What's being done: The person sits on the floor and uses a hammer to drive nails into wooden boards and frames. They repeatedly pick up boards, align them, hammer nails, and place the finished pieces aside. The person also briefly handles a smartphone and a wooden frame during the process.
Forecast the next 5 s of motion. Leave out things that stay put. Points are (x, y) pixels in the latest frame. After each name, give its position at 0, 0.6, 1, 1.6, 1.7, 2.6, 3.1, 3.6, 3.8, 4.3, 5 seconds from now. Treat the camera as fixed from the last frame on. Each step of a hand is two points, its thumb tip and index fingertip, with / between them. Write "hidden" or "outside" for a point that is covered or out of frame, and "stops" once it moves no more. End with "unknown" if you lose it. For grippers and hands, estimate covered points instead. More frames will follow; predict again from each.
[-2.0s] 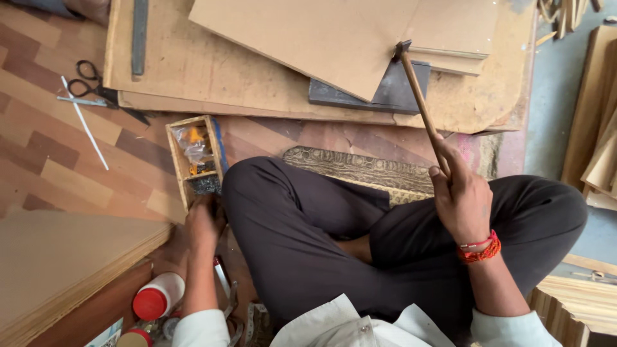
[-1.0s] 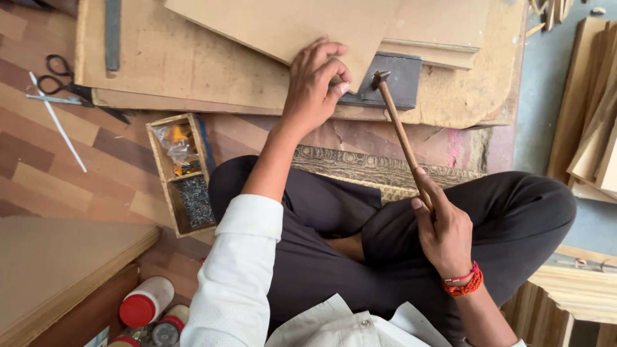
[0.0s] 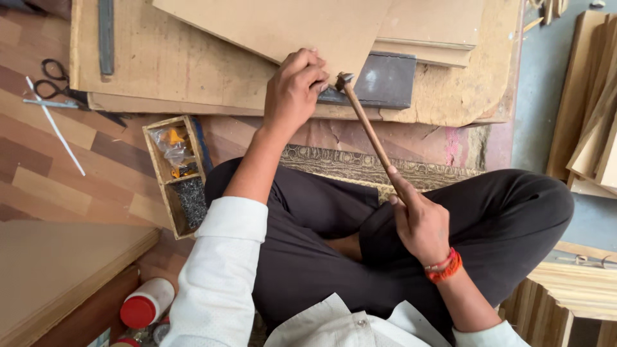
small hammer with wooden handle: (372, 138) (374, 140) (373, 222) (363, 225) stops
tan board with nailed wooden rim: (284, 24) (284, 20) outside outside outside (474, 57) outside outside stops
thin rectangular wooden frame: hidden hidden hidden hidden hidden hidden hidden hidden outside outside (396, 10)
left hand: (325, 80)/(324, 77) (328, 79)/(323, 81) (269, 58)/(242, 46) (267, 86)/(278, 73) (297, 116)/(294, 103) (461, 250)/(465, 192) (331, 164)/(324, 148) (347, 180)/(343, 157) (330, 168)/(325, 152) (315, 155)/(308, 144) (264, 136)/(270, 116)
right hand: (402, 200)/(406, 175) (402, 201)/(401, 173) (390, 268)/(387, 234) (393, 232)/(395, 210) (396, 218)/(400, 196) (467, 213)/(471, 184) outside (608, 209)/outside outside outside (488, 97)/(530, 60)

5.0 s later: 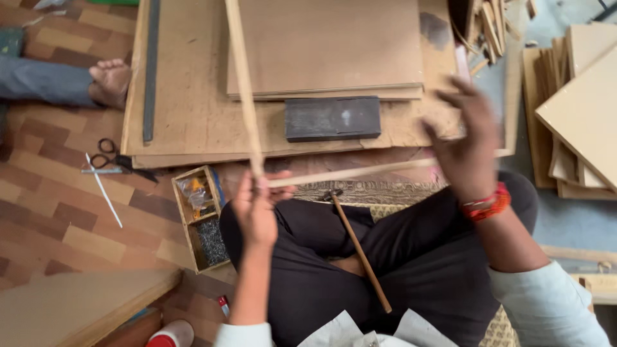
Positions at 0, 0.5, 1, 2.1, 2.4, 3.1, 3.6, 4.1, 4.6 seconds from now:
small hammer with wooden handle: (360, 251) (360, 251) (360, 251) (360, 251) (360, 251) (381, 240) (366, 177) (375, 164) (342, 149)
thin rectangular wooden frame: (347, 77) (332, 64) (324, 38) (391, 49) outside (317, 69) (309, 82) (254, 93) (263, 89)
left hand: (261, 178)/(266, 163) (237, 159)/(244, 149) (228, 168)/(229, 149) (225, 170)/(226, 154) (156, 144)/(142, 125) (288, 128)/(276, 105) (277, 113)/(277, 110) (297, 128)/(286, 135) (287, 111)/(276, 118)
right hand: (423, 124)/(439, 94) (454, 109)/(447, 104) (447, 132)/(449, 112) outside/(588, 22) (582, 15)/(573, 4) (372, 238)/(360, 201) (375, 198)/(375, 171) (385, 187)/(387, 161) (359, 168)/(349, 148)

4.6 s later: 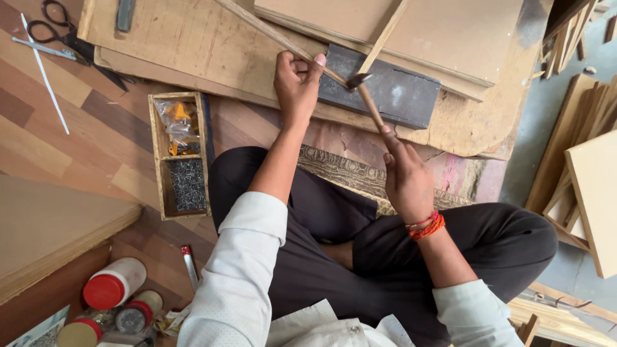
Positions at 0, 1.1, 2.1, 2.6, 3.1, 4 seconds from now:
small hammer with wooden handle: (385, 133) (404, 228) stops
thin rectangular wooden frame: (323, 21) outside (187, 99) (187, 99) (187, 99) hidden
plain tan fiberboard sheet: (50, 222) (50, 222) (50, 222) outside outside outside
left hand: (322, 54)/(305, 57) (378, 101)/(361, 100) outside outside outside outside
right hand: (389, 157)/(388, 131) (419, 124)/(418, 114) unknown

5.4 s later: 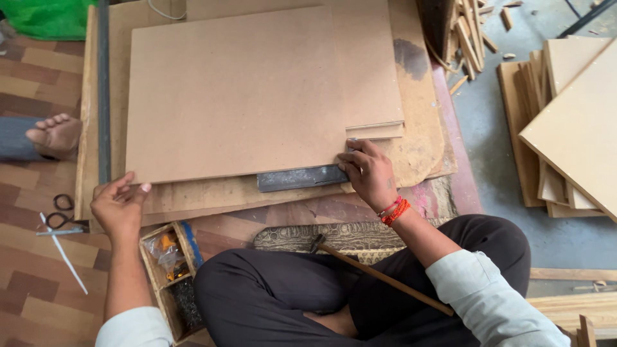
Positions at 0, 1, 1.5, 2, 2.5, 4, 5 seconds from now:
small hammer with wooden handle: (384, 278) (384, 278) (384, 278) (384, 278) (365, 290) (363, 201) (365, 206)
plain tan fiberboard sheet: (236, 96) (230, 119) (227, 107) (225, 126) (225, 133) (224, 137) (223, 130)
left hand: (147, 186)/(132, 173) (201, 303)/(198, 295) (173, 258)/(172, 251) (316, 155)/(315, 151) (320, 156)/(314, 153) (316, 168)/(317, 151) (129, 163)/(104, 159)
right hand: (343, 164)/(340, 155) (341, 161)/(335, 157) (340, 165)/(332, 161) (339, 164)/(333, 162) (362, 300)/(348, 260) (386, 241)/(378, 213) (386, 243)/(377, 212)

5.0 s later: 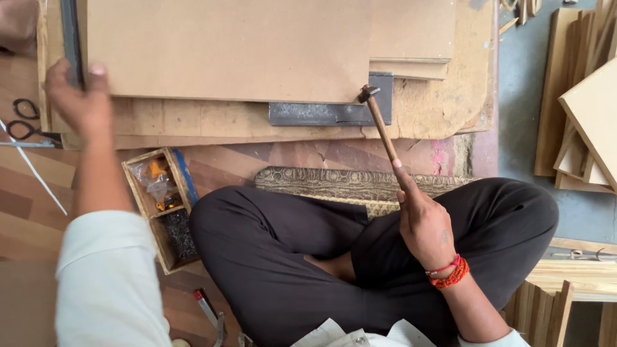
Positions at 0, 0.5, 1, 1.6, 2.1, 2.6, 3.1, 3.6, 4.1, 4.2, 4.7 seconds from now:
small hammer with wooden handle: (392, 156) (376, 136) (347, 141) (343, 142) (344, 144) (349, 148) (350, 152) (350, 149) (346, 155) (334, 157) (409, 135)
plain tan fiberboard sheet: (228, 40) (365, 30) (377, 33) (386, 37) (386, 37) (386, 37) (386, 38) (386, 37) (386, 42) stops
left hand: (107, 67)/(74, 57) (252, 90)/(235, 71) (264, 106)/(254, 85) (170, 210)/(167, 213) (188, 232)/(184, 231) (172, 214)/(170, 211) (288, 103)/(282, 100) (282, 112)/(276, 98) (278, 113)/(279, 99) (277, 111)/(279, 97) (182, 221)/(181, 217)
right hand: (401, 197)/(399, 164) (394, 172)/(391, 141) (368, 173)/(367, 143) (367, 173)/(362, 144) (369, 176)/(361, 145) (368, 191)/(373, 152) (378, 201)/(379, 171) (374, 196)/(369, 171) (370, 193)/(365, 171) (369, 194)/(360, 165) (416, 181)/(422, 149)

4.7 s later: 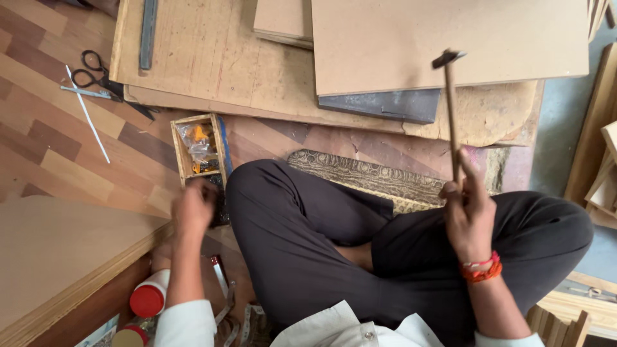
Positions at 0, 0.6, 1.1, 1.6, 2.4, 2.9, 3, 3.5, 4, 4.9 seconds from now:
small hammer with wooden handle: (454, 135) (585, 102) (616, 129) (439, 146) (464, 149) (421, 148) (434, 149) (428, 152) (425, 156) (448, 136)
plain tan fiberboard sheet: (450, 37) (450, 37) (450, 37) (441, 51) (439, 58) (429, 51) (412, 51) (392, 56) stops
left hand: (213, 189)/(213, 186) (217, 201)/(213, 201) (204, 172)/(204, 171) (386, 85)/(380, 81) (370, 90)/(365, 90) (359, 86)/(357, 88) (340, 85)/(342, 86) (219, 204)/(219, 190) (210, 164)/(208, 156) (389, 94)/(387, 87)
right hand: (450, 184)/(462, 153) (574, 152)/(585, 120) (604, 179)/outside (447, 194)/(452, 165) (450, 194)/(455, 172) (428, 198)/(435, 167) (437, 197)/(448, 165) (434, 204)/(443, 173) (435, 208)/(440, 177) (454, 196)/(465, 170)

